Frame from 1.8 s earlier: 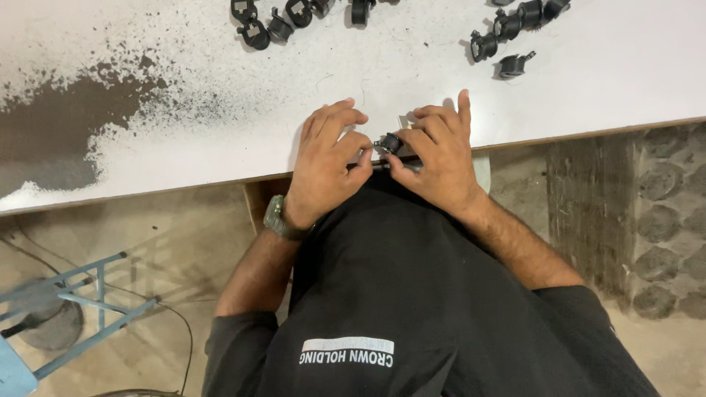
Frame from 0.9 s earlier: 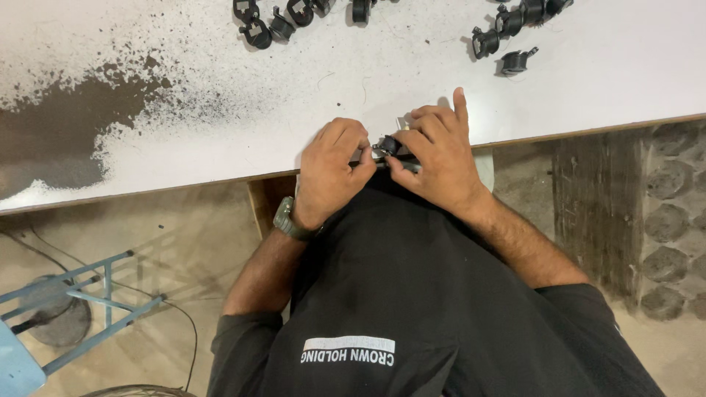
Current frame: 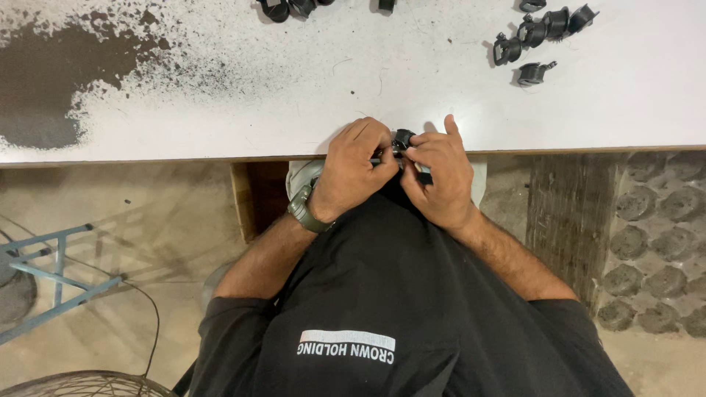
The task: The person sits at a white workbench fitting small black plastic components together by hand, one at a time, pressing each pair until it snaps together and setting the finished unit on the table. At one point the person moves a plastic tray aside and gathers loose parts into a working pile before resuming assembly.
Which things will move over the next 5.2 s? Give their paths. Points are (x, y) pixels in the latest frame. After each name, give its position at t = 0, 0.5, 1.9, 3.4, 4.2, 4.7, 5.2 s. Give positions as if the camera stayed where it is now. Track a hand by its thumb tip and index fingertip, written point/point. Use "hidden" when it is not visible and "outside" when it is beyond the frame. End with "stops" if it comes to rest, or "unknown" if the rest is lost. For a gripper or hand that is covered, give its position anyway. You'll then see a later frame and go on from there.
small blade knife with taped handle: (410, 162) (466, 102) (468, 95) (427, 107) (421, 110) (430, 112) (414, 154)
black plastic bobbin: (403, 140) (403, 108) (389, 103) (398, 127) stops
left hand: (386, 149)/(382, 145) (376, 133)/(374, 110) (382, 118)/(385, 90) (383, 169)/(375, 146) (396, 148)/(379, 131) (387, 150)/(375, 133) (384, 138)/(383, 129)
right hand: (407, 159)/(411, 153) (457, 125)/(450, 113) (458, 126)/(454, 110) (393, 150)/(413, 118) (392, 141)/(414, 121) (405, 142)/(419, 126) (406, 148)/(408, 138)

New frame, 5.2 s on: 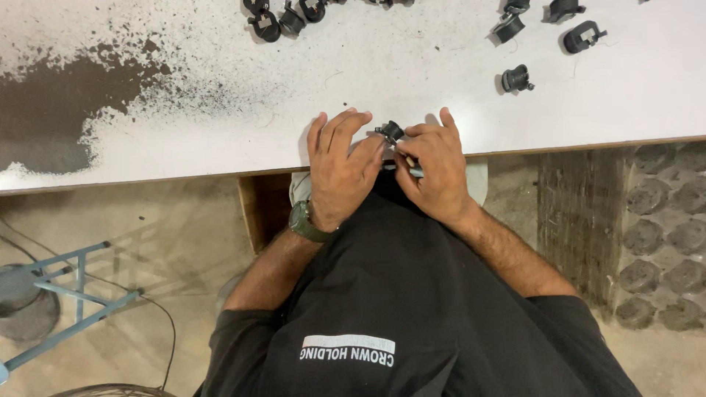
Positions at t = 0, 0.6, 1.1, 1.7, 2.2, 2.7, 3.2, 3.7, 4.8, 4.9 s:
small blade knife with taped handle: (409, 161) (407, 165) (397, 164) (397, 158) (382, 176) (382, 192) (466, 120) (407, 111) (403, 120) (401, 120)
left hand: (378, 147)/(377, 139) (380, 147)/(380, 139) (374, 147)/(373, 143) (370, 148)/(371, 142) (434, 196)/(435, 184) (440, 191)/(441, 179) (413, 206)/(411, 193) (371, 141)/(368, 132) (360, 153)/(360, 148) (364, 155)/(361, 145)
right hand: (401, 156)/(402, 146) (398, 160)/(398, 151) (394, 162)/(395, 160) (396, 151)/(391, 147) (377, 245)/(379, 190) (391, 246)/(377, 204) (456, 142)/(452, 133) (391, 146)/(398, 121) (393, 156)/(395, 134) (392, 158)/(394, 130)

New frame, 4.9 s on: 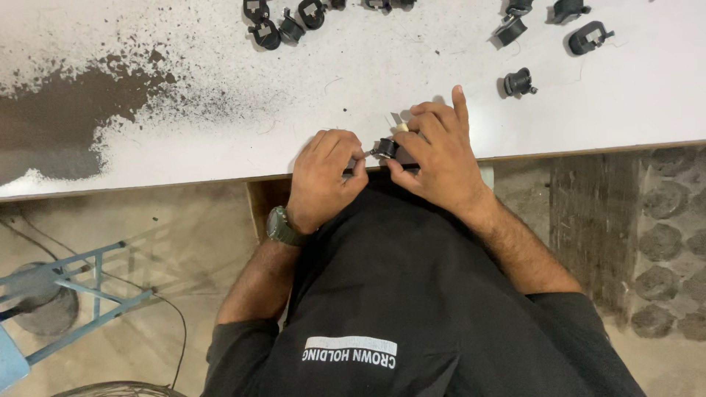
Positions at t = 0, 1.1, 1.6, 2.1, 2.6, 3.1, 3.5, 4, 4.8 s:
small blade knife with taped handle: (400, 126) (400, 175) (444, 144) (461, 107) (448, 108) (401, 120) (407, 126) (404, 168) (403, 169)
black plastic bobbin: (385, 148) (386, 149) (430, 112) (561, 51) stops
black plastic bobbin: outside outside outside outside (365, 127) (378, 142) (384, 142) stops
left hand: (362, 162)/(358, 152) (372, 163)/(367, 162) (372, 144)/(368, 137) outside (368, 140)/(368, 115) (369, 156)/(374, 130) (373, 160)/(371, 151) (374, 155)/(373, 146) (376, 152)/(375, 147)
right hand: (392, 164)/(393, 136) (394, 170)/(392, 165) (436, 134)/(437, 126) (464, 123)/(465, 111) (449, 132)/(437, 122) (385, 158)/(394, 134) (387, 158)/(401, 139) (397, 166)/(398, 158) (395, 162)/(394, 157)

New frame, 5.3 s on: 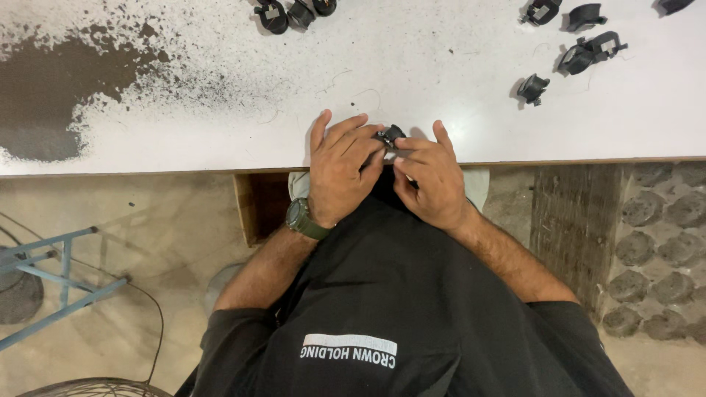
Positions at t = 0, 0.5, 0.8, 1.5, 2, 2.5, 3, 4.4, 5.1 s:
small blade knife with taped handle: (404, 168) (402, 166) (429, 112) (414, 119) (414, 119) (411, 122) (417, 172) (442, 119) (425, 116)
black plastic bobbin: (392, 137) (392, 134) (394, 133) (393, 137) (394, 138) (391, 143) (401, 143) (554, 29) (554, 29)
black plastic bobbin: (323, 4) (323, 4) (323, 4) (323, 4) (323, 4) (323, 4) (323, 4) (379, 86) (402, 132)
left hand: (379, 151)/(378, 149) (372, 149)/(371, 141) (356, 139)/(383, 103) (368, 156)/(371, 143) (372, 149)/(379, 142) (372, 145)/(370, 140) (386, 153)/(380, 148) (385, 101)/(373, 85) (388, 148)/(386, 140)
right hand: (399, 163)/(400, 166) (400, 159)/(396, 155) (405, 151)/(416, 125) (392, 153)/(405, 132) (393, 155)/(404, 134) (393, 157)/(402, 137) (408, 167)/(411, 158) (434, 141)/(428, 129) (402, 149)/(416, 126)

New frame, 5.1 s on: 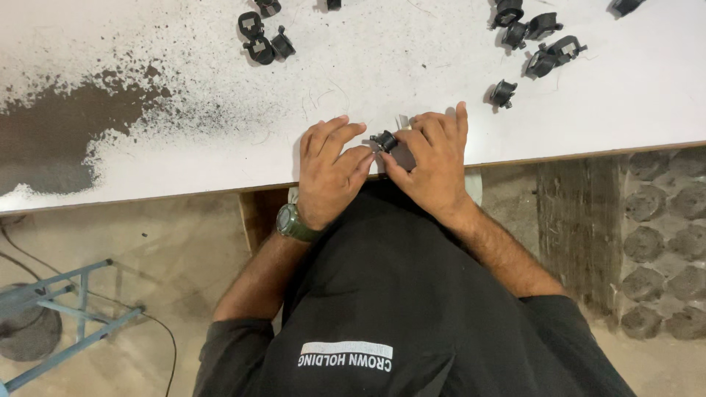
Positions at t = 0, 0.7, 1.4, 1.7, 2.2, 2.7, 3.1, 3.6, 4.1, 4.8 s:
small blade knife with taped handle: (405, 125) (398, 169) (397, 171) (397, 172) (397, 171) (398, 170) (396, 173) (397, 181) (393, 172) (402, 129)
left hand: (372, 156)/(369, 149) (358, 163)/(351, 150) (367, 155)/(365, 152) (374, 156)/(371, 154) (367, 161)/(363, 153) (368, 159)/(368, 156) (372, 159)/(372, 154) (366, 159)/(366, 154) (365, 158)/(363, 150) (366, 159)/(368, 154)
right hand: (387, 157)/(397, 134) (392, 166)/(393, 156) (390, 166)/(390, 158) (389, 167)/(389, 159) (390, 165)/(391, 158) (392, 164)/(392, 157) (389, 167)/(390, 160) (389, 170)/(390, 168) (390, 164)/(386, 161) (397, 166)/(396, 144)

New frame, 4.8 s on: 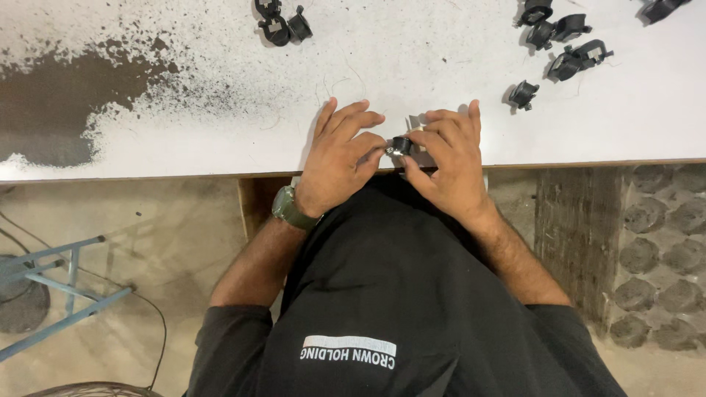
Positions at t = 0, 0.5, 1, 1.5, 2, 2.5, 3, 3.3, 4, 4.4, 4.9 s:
small blade knife with taped handle: (416, 125) (422, 130) (416, 134) (421, 186) (414, 182) (469, 118) (423, 127) (414, 124) (412, 121) stops
black plastic bobbin: (399, 146) (401, 151) (399, 156) (398, 151) (397, 152) (518, 31) stops
black plastic bobbin: (276, 31) (276, 31) (276, 31) (276, 31) (276, 31) (274, 31) (373, 132) (394, 148) (396, 148) stops
left hand: (378, 153)/(380, 147) (373, 162)/(376, 159) (376, 159)/(376, 152) (381, 165)/(377, 159) (384, 167)/(381, 162) (285, 41)/(259, 31) (373, 147)/(369, 124) (387, 164)/(390, 122) (375, 166)/(371, 165) (386, 161)/(380, 141) (376, 165)/(371, 165)
right hand: (407, 162)/(410, 139) (399, 166)/(410, 147) (398, 171)/(405, 149) (407, 174)/(409, 165) (406, 173)/(403, 167) (468, 124)/(478, 111) (416, 159)/(413, 138) (394, 169)/(403, 133) (401, 144)/(408, 137) (404, 138)/(410, 135) (405, 138)/(411, 134)

